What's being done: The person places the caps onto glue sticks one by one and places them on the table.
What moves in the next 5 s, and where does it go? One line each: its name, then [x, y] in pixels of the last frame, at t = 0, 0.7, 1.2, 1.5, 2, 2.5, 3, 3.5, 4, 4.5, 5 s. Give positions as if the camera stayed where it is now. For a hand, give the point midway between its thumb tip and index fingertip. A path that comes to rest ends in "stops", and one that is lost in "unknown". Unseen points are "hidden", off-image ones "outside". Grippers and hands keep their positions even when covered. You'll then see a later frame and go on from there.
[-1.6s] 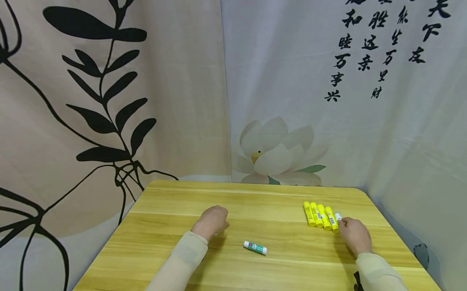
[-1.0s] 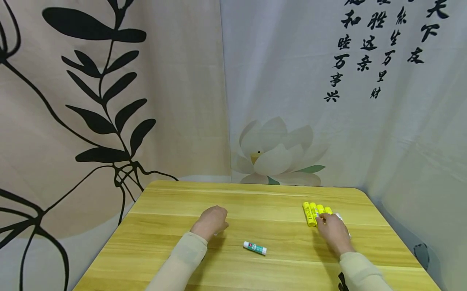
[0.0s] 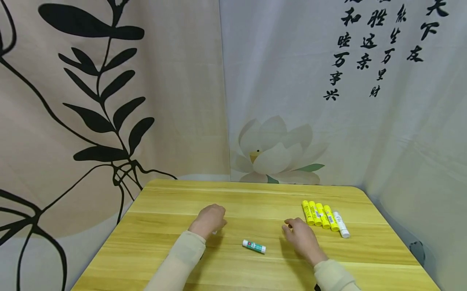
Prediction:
green and white glue stick: [254, 247] [254, 247] [253, 246] [254, 246] [254, 246] [253, 246] [254, 246] [257, 244] [261, 241] [263, 235] [265, 230]
small white glue cap: hidden [214, 230] [215, 231] [215, 231] [214, 233] hidden hidden hidden hidden hidden [235, 216]
left hand: [221, 221] [215, 220] [214, 223] [216, 225] [215, 228] [213, 227] [213, 224] [214, 223] [217, 224] [225, 218] [233, 215]
right hand: [281, 225] [257, 239] [253, 244] [253, 244] [253, 248] [253, 249] [254, 250] [257, 248] [260, 245] [262, 239] [263, 235]

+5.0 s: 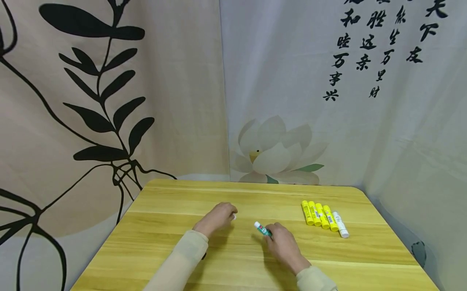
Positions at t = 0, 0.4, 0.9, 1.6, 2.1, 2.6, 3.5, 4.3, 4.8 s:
green and white glue stick: [264, 230] [264, 229] [259, 228] [258, 227] [258, 226] [257, 229] [264, 228] [279, 223] [288, 219]
small white glue cap: [234, 216] [240, 215] [245, 216] [249, 218] [250, 219] [252, 222] [258, 220] [275, 215] [285, 211]
left hand: [233, 215] [240, 214] [244, 213] [248, 215] [249, 216] [250, 218] [240, 224] [229, 223] [228, 224]
right hand: [262, 234] [261, 233] [257, 232] [256, 230] [254, 229] [255, 233] [261, 232] [277, 228] [287, 225]

